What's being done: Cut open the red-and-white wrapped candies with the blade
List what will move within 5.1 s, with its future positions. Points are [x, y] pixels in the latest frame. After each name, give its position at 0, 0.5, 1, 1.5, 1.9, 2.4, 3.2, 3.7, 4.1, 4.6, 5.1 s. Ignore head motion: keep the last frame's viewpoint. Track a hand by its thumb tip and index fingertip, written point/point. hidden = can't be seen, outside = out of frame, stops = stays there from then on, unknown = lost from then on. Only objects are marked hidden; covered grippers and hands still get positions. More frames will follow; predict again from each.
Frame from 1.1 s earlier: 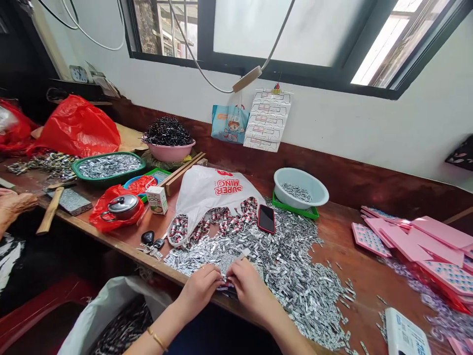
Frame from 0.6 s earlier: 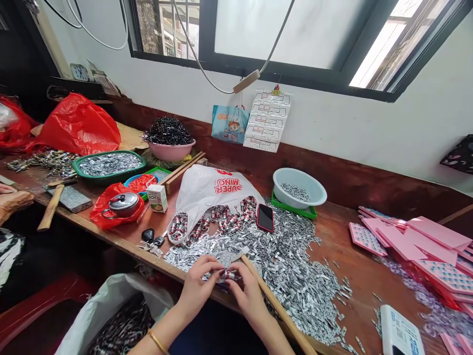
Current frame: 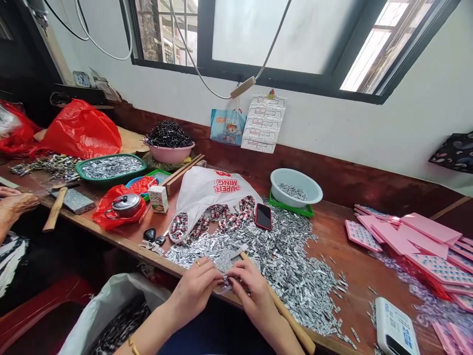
wooden-handled hammer: [276, 299] [276, 299] [276, 299] [276, 299] [276, 299] [276, 299] [276, 299] [276, 299] [276, 299] [251, 284] [246, 282]
red-and-white wrapped candy: [226, 283] [224, 295] [229, 283] [218, 276] [208, 276] [207, 277] [207, 277] [207, 277] [208, 280] stops
small metal blade: hidden hidden hidden [276, 250] [278, 253] [259, 263] [207, 267] hidden hidden hidden hidden
left hand: [219, 277]/[223, 284] [217, 288]/[222, 299] [226, 278]/[231, 282] [219, 268]/[215, 273] [209, 268]/[204, 273] [208, 267]/[203, 273] [208, 268]/[205, 273] [209, 267]/[204, 274] [210, 269]/[203, 275] stops
right hand: [234, 278]/[225, 275] [231, 291]/[223, 291] [234, 282]/[231, 284] [279, 249]/[280, 248] [277, 251]/[277, 253] [257, 262]/[255, 260] [214, 268]/[208, 269] [213, 267]/[210, 270] [225, 268]/[219, 261] [258, 290]/[246, 277] [256, 297]/[240, 274]

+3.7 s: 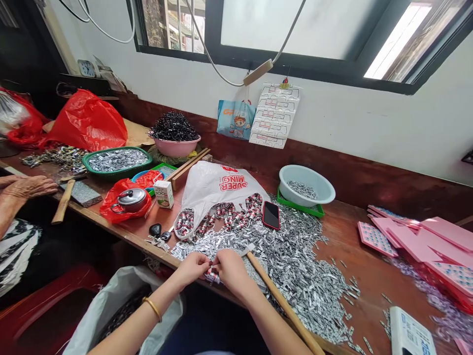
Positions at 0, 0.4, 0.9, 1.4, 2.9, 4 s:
wooden-handled hammer: [279, 298] [279, 298] [259, 287] [253, 284] [275, 288] [280, 287]
red-and-white wrapped candy: [212, 275] [214, 279] [215, 279] [216, 280] [222, 275] hidden
left hand: [215, 266]/[210, 273] [215, 268]/[209, 273] [212, 267]/[210, 274] [211, 268]/[210, 276] [206, 271]/[216, 272] unknown
right hand: [219, 266]/[215, 268] [231, 267]/[225, 260] [266, 293]/[253, 278] [263, 300]/[247, 276] [272, 290]/[264, 271] [240, 281]/[233, 273]

